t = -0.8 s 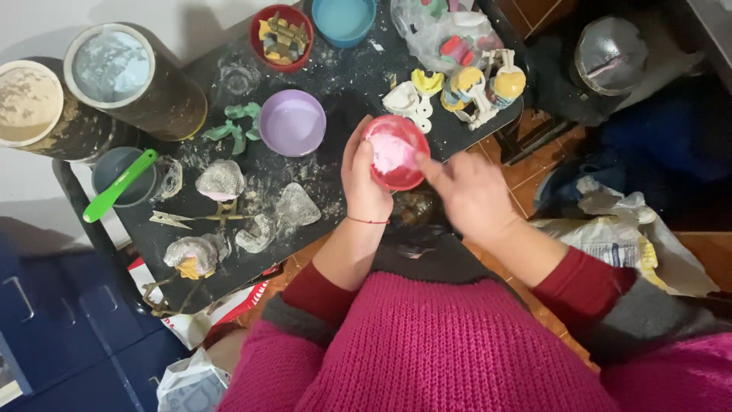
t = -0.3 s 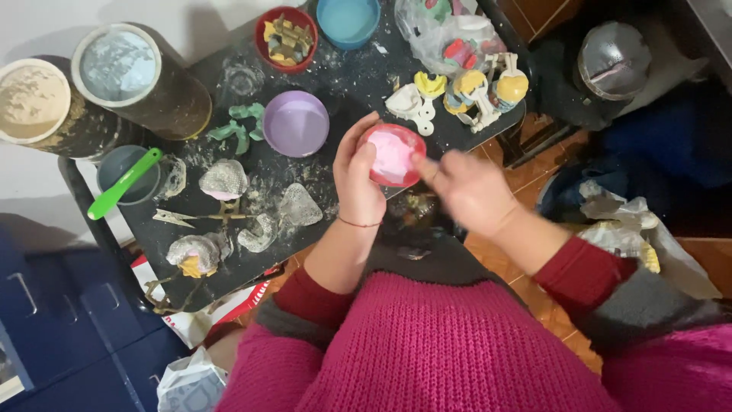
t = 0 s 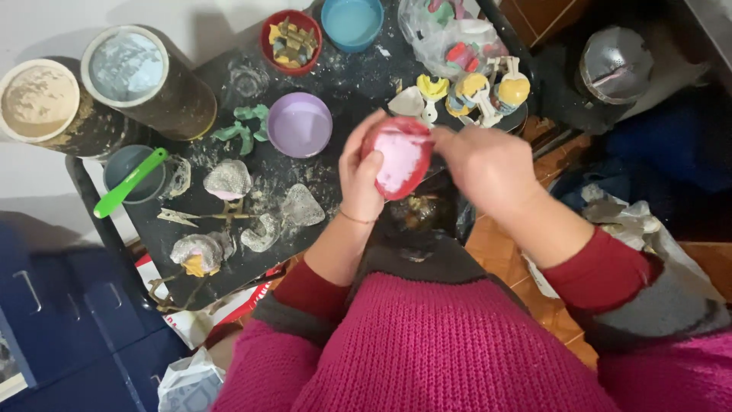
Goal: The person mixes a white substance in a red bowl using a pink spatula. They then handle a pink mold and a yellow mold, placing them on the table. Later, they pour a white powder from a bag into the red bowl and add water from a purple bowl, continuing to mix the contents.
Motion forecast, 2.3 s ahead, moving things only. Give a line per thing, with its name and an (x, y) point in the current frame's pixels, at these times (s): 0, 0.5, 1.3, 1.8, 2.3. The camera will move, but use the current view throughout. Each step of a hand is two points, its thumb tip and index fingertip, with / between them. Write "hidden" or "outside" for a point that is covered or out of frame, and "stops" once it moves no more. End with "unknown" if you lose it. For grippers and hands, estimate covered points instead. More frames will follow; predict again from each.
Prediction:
pink spatula: (420, 137) (431, 142) (399, 189) (403, 176) (411, 173)
left hand: (376, 153)/(372, 114) (401, 152)/(403, 124) (369, 151)/(369, 120) (380, 139)/(369, 109) (385, 148)/(380, 108)
right hand: (434, 152)/(435, 147) (463, 135)/(458, 126) (410, 206)/(402, 201) (423, 208)/(408, 171) (425, 202)/(407, 168)

